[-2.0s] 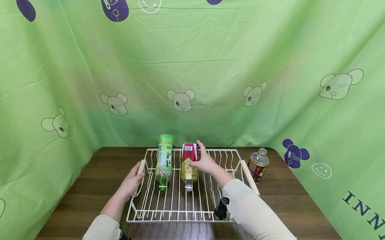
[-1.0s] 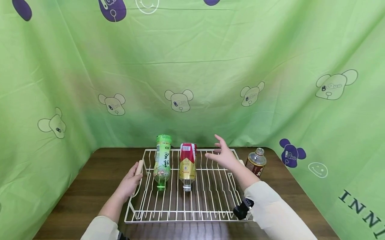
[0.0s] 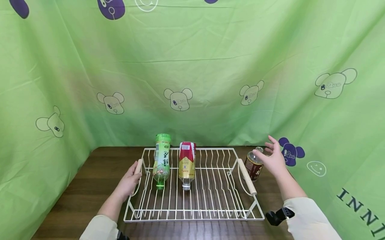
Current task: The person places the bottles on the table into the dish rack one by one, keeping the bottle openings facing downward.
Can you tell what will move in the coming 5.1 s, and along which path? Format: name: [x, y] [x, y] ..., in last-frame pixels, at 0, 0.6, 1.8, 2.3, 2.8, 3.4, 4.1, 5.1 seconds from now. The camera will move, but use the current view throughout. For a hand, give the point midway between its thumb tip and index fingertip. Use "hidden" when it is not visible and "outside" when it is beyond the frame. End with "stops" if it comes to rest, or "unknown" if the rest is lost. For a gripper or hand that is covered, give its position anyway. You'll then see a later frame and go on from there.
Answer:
plastic bottle with brown label: [254, 165] [254, 165] [255, 164] [256, 164] [258, 161] [258, 155] [248, 144] [221, 153]
right hand: [273, 142] [274, 157] [268, 162] [270, 161] [273, 157] [274, 150] [264, 138] [231, 143]

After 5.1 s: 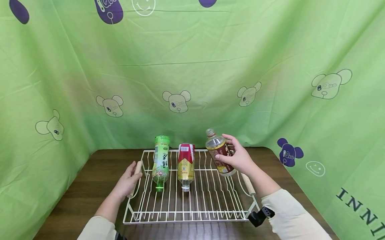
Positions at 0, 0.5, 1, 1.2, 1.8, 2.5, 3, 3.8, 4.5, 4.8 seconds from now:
plastic bottle with brown label: [220, 154] [210, 160] [202, 169] [200, 172] [198, 177] [193, 172] [186, 162] [184, 155] [190, 157] [192, 158]
left hand: [148, 167] [164, 153] [195, 161] [198, 163] [199, 174] [194, 169] [184, 163] [181, 158] [193, 169] [196, 171]
right hand: [230, 145] [218, 153] [207, 163] [205, 167] [202, 173] [208, 162] [217, 157] [216, 159] [213, 151] [212, 151]

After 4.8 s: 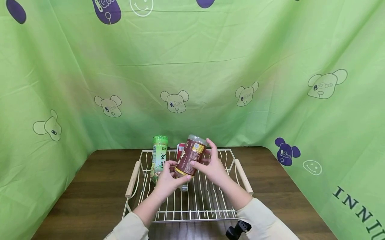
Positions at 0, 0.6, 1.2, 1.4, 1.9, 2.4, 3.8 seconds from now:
plastic bottle with brown label: [190, 157] [193, 157] [205, 154] [208, 155] [210, 156] [212, 159] [209, 166]
left hand: [194, 170] [196, 169] [175, 161] [161, 157] [143, 160] [147, 168] [146, 170]
right hand: [210, 150] [212, 149] [222, 145] [225, 145] [226, 145] [225, 148] [222, 153]

